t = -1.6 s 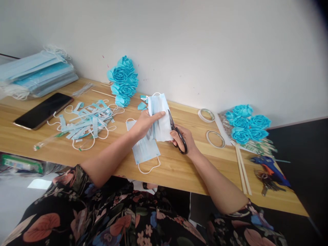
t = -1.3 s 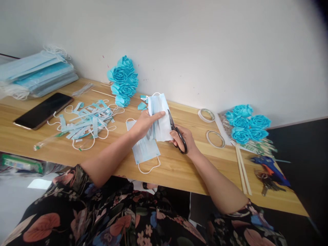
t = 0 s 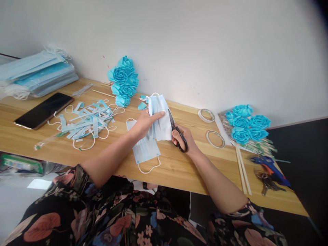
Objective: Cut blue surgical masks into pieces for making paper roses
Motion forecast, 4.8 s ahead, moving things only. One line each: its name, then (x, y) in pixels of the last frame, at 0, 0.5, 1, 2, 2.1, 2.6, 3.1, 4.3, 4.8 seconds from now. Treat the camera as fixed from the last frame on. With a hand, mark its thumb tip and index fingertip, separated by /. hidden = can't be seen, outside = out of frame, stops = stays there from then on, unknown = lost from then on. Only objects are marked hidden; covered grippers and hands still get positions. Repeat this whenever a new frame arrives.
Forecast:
black scissors: (175, 131) (175, 131) (176, 130) (176, 131) (176, 130) (176, 130) (174, 130) (175, 129) (171, 124)
left hand: (167, 112)/(162, 112) (167, 112)/(163, 113) (168, 113)/(164, 113) (169, 115)/(166, 116) (169, 115)/(166, 116) (170, 115)/(166, 117) (167, 111)/(163, 112) (167, 112)/(164, 115) (162, 107)/(160, 109)
right hand: (171, 130)/(172, 135) (172, 131)/(171, 136) (172, 129)/(172, 136) (171, 129)/(174, 137) (171, 128)/(175, 138) (171, 128)/(173, 137) (167, 129)/(168, 132) (170, 126)/(169, 133) (161, 121)/(165, 124)

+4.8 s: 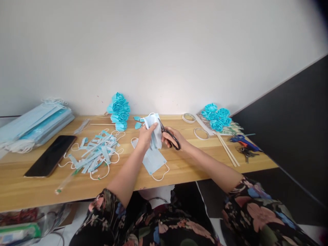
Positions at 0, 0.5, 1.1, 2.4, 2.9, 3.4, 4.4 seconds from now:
blue and white surgical mask: (154, 131) (150, 130) (150, 131) (150, 132) (151, 132) (153, 133) (160, 126)
black scissors: (168, 133) (160, 133) (163, 133) (163, 135) (164, 135) (165, 135) (173, 131)
left hand: (158, 123)/(155, 125) (153, 121)/(151, 122) (155, 123)/(153, 124) (155, 123)/(152, 123) (156, 123)/(152, 124) (157, 123)/(153, 123) (166, 118)/(160, 119)
right hand: (160, 133)/(162, 134) (154, 130)/(158, 131) (155, 130)/(158, 132) (157, 132)/(159, 137) (158, 132)/(160, 137) (159, 134)/(160, 137) (170, 127)/(169, 135)

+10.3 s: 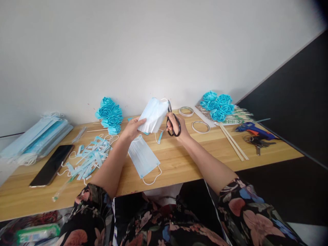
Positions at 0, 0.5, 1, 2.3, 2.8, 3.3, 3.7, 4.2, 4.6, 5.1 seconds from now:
blue and white surgical mask: (153, 115) (144, 115) (142, 112) (131, 112) (154, 123) (156, 124) (154, 120) (149, 116) stops
black scissors: (172, 119) (166, 124) (164, 125) (174, 119) (168, 122) (174, 119) (172, 120) (174, 119) (171, 122) (174, 119)
left hand: (148, 120)/(147, 121) (133, 111)/(133, 111) (145, 116)/(146, 116) (125, 112)/(129, 106) (151, 120)/(154, 120) (155, 124)/(154, 120) (151, 120)/(149, 118) (147, 116)/(146, 118) (148, 116)/(145, 112) (143, 115)/(141, 112)
right hand: (169, 111)/(167, 120) (163, 116)/(158, 122) (161, 118)/(157, 124) (172, 117)/(162, 116) (162, 119)/(159, 121) (165, 120)/(162, 114) (163, 119)/(162, 117) (165, 120)/(165, 113) (160, 121)/(163, 121) (165, 122)/(166, 118)

